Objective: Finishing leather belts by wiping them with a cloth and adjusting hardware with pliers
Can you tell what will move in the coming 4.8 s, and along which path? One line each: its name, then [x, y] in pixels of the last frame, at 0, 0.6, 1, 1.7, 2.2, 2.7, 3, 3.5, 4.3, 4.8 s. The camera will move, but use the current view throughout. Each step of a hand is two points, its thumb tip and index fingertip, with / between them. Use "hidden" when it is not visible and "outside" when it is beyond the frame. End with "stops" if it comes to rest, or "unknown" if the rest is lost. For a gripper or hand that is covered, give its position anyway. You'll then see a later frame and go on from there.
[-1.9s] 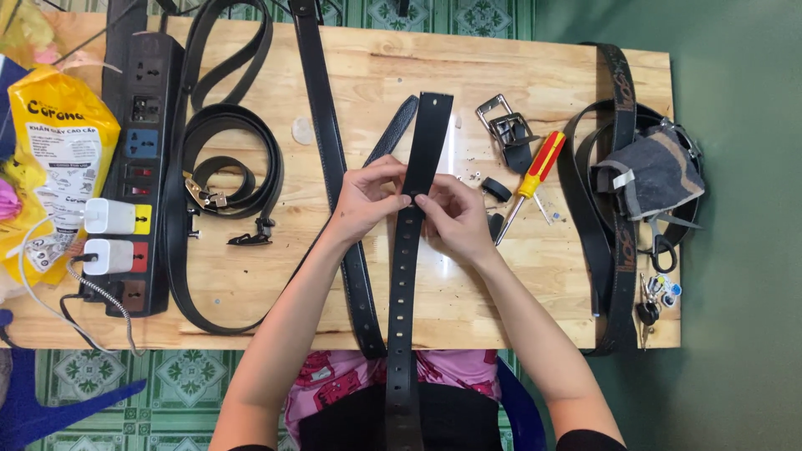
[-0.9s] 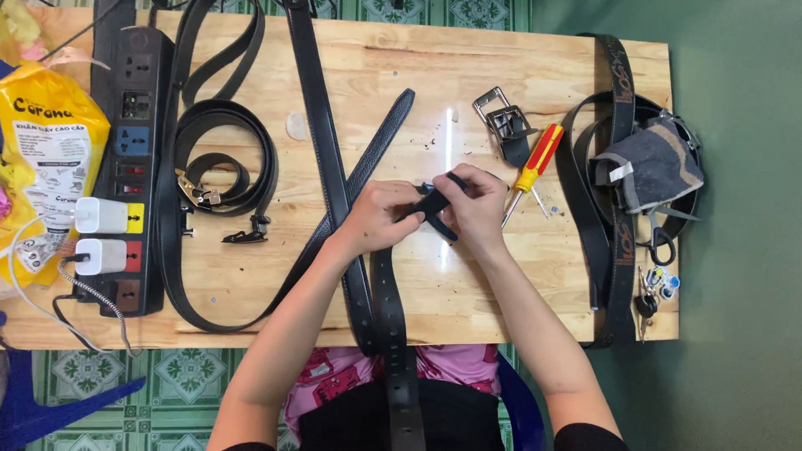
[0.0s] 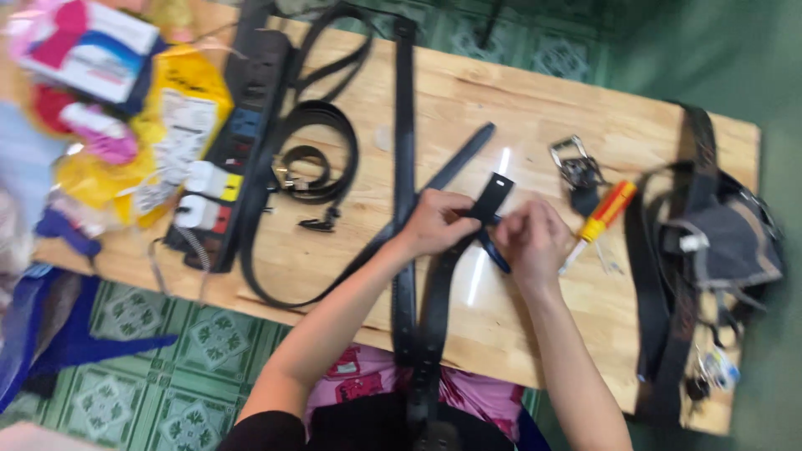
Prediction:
black leather belt strap with punched holes: [436, 307] [432, 305] [432, 305] [434, 313] [444, 311] [444, 308] [454, 317] [460, 309] [466, 310] [459, 307]
brown and grey cloth: [724, 246] [724, 246] [724, 246] [724, 246] [724, 246] [724, 246] [724, 246] [724, 246] [724, 246] [711, 225]
left hand: [477, 221]/[465, 226] [471, 221]/[465, 227] [471, 225]/[464, 229] [474, 225]/[462, 231] [486, 221]/[489, 211] [474, 196]/[480, 176] [484, 192]/[478, 152] [449, 163]/[468, 166] [484, 188]/[499, 190] [474, 185]/[492, 187]
right hand: [534, 199]/[512, 218] [548, 211]/[494, 240] [544, 211]/[499, 239] [539, 209]/[500, 224] [504, 212]/[507, 201] [470, 230]/[482, 208] [471, 240]/[470, 229] [486, 231]/[482, 222] [700, 213]/[725, 220] [694, 239]/[729, 245]

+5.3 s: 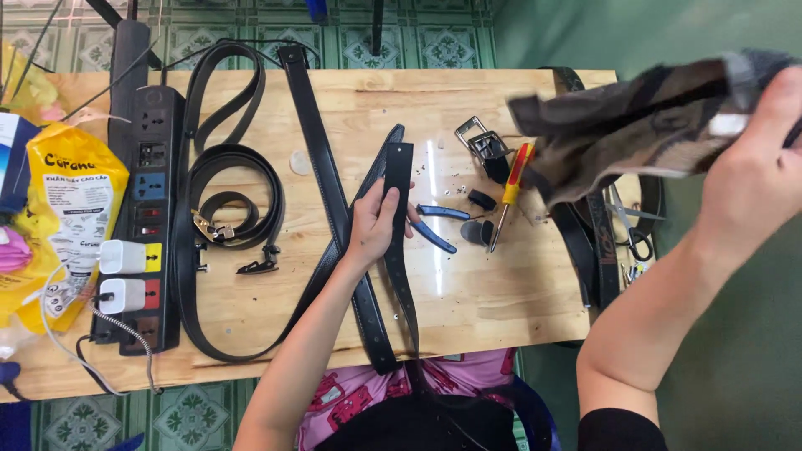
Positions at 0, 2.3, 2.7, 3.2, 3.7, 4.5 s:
black leather belt strap with punched holes: [405, 301] [413, 299] [411, 307] [442, 329] stops
brown and grey cloth: [652, 125] [559, 129] [482, 165] [442, 168] [490, 205] [421, 213]
left hand: [395, 190]/[412, 186] [391, 197]/[395, 191] [365, 199]/[364, 190] [379, 250]/[404, 179] [372, 233]/[375, 212] [262, 246]/[291, 222]
right hand: [797, 80]/[777, 78] outside [556, 88]/outside [533, 28]/outside [598, 115]/[629, 54] [580, 169]/[585, 135]

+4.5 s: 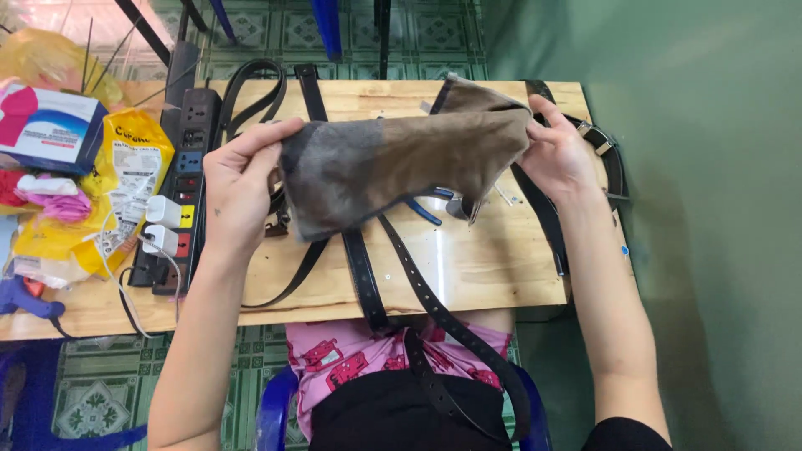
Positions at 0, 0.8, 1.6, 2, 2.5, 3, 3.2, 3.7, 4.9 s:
brown and grey cloth: [401, 160] [427, 192] [416, 193] [419, 170] [388, 160] [400, 220] [413, 215] [405, 212] [415, 229]
left hand: [277, 142]/[298, 123] [275, 160]/[303, 136] [304, 150]/[328, 159] [331, 159]/[339, 165] [422, 199]/[376, 163] [364, 173]/[366, 158] [365, 184]/[386, 195] [381, 218]/[368, 188] [407, 254]/[412, 221]
right hand: [525, 126]/[529, 101] [574, 168]/[563, 152] [520, 125]/[511, 122] [510, 130]/[505, 127] [408, 194]/[382, 169] [441, 228]/[426, 188] [429, 220]/[436, 204] [434, 210]/[434, 190] [483, 187]/[462, 148]

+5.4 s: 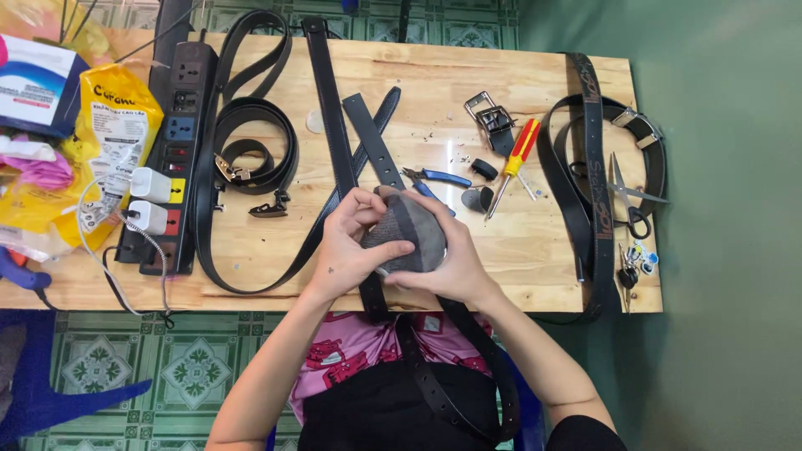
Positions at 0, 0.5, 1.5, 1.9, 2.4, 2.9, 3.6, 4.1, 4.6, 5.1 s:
black leather belt strap with punched holes: [451, 307] [451, 307] [423, 222] [383, 216] [369, 208] [384, 205] [365, 202] [371, 201] [379, 204] [378, 198]
brown and grey cloth: [407, 233] [409, 163] [445, 152] [482, 131] [464, 130] [468, 126] [402, 142] [415, 72] [455, 145] [402, 129]
blue-handled pliers: [434, 184] [456, 179] [485, 172] [503, 168] hidden hidden [476, 148] stops
left hand: [409, 246]/[380, 214] [406, 182]/[389, 142] [396, 175]/[388, 128] [396, 176]/[402, 150] [405, 176]/[418, 137] [411, 178]/[413, 139] [407, 188]/[380, 97] [412, 183]/[374, 98] [414, 182]/[394, 150] [407, 184]/[379, 135]
right hand: [383, 286]/[406, 193] [412, 191]/[440, 126] [429, 153]/[454, 138] [466, 144]/[505, 134] [446, 135]/[475, 115] [447, 131]/[478, 119] [415, 161]/[419, 118] [424, 86]/[431, 53] [427, 164]/[481, 108] [400, 155]/[413, 123]

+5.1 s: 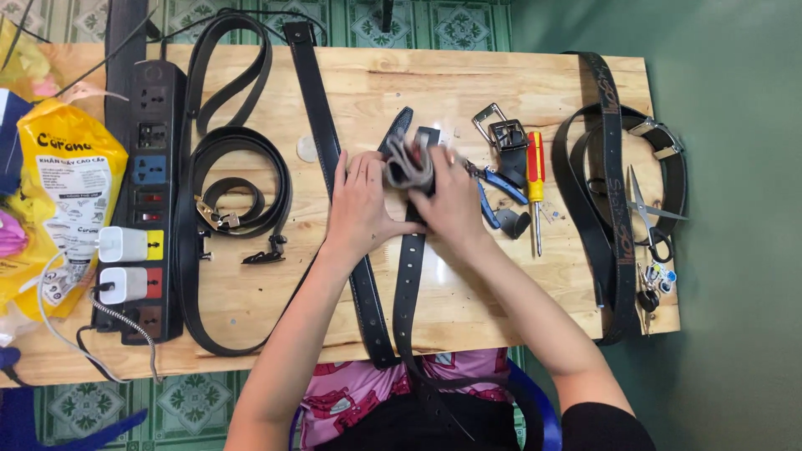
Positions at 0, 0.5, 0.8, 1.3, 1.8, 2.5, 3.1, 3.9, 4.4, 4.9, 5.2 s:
brown and grey cloth: [409, 163] [402, 181] [409, 97] [405, 140] [405, 179] [402, 136] [407, 85] [404, 115] [400, 194] [393, 94] [398, 192]
left hand: [420, 227]/[386, 176] [417, 225]/[384, 177] [428, 230]/[384, 177] [419, 226]/[376, 144] [413, 228]/[365, 127] [417, 231]/[368, 129] [427, 217]/[393, 161] [418, 252]/[395, 174] [423, 251]/[402, 178] [424, 254]/[390, 172] [419, 248]/[373, 149]
right hand: [408, 191]/[422, 156] [407, 212]/[416, 174] [413, 123]/[425, 93] [413, 167]/[423, 136] [412, 205]/[419, 169] [413, 164]/[417, 132] [417, 115]/[431, 80] [409, 136]/[424, 100] [405, 220]/[415, 185] [398, 123]/[414, 84] [405, 217]/[413, 179]

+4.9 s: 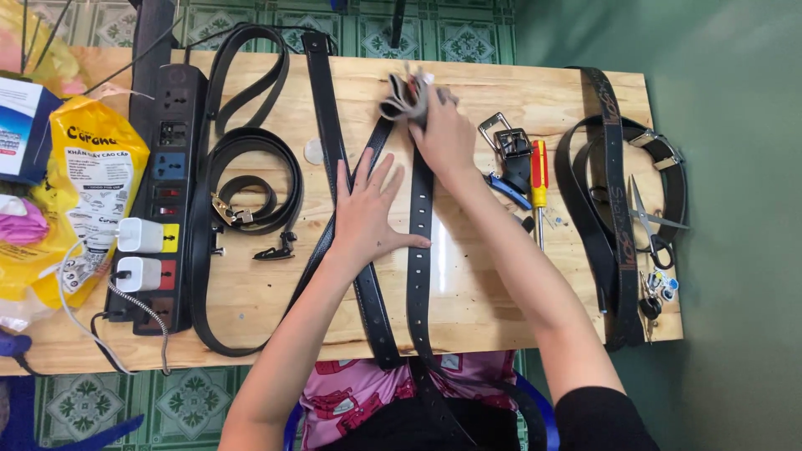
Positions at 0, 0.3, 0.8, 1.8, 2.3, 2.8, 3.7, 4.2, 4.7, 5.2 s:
black leather belt strap with punched holes: [417, 288] [417, 285] [420, 286] [421, 283] [421, 279] [431, 273] [444, 229] [439, 218] [440, 236] [439, 219]
brown and grey cloth: [406, 98] [408, 190] [406, 143] [418, 148] [404, 136] [422, 175] [424, 173] [401, 77] [425, 200] [397, 85]
left hand: [432, 249]/[402, 170] [428, 243]/[387, 146] [429, 250]/[380, 142] [430, 251]/[385, 143] [432, 248]/[383, 140] [433, 249]/[399, 148] [454, 246]/[410, 178] [450, 242]/[424, 177] [445, 241]/[402, 173] [449, 247]/[386, 153]
right hand: [410, 125]/[427, 89] [414, 214]/[423, 178] [410, 175]/[423, 137] [428, 178]/[440, 148] [418, 168]/[421, 129] [426, 197]/[438, 161] [435, 197]/[439, 162] [419, 94]/[414, 70] [440, 219]/[440, 191] [411, 112]/[416, 72]

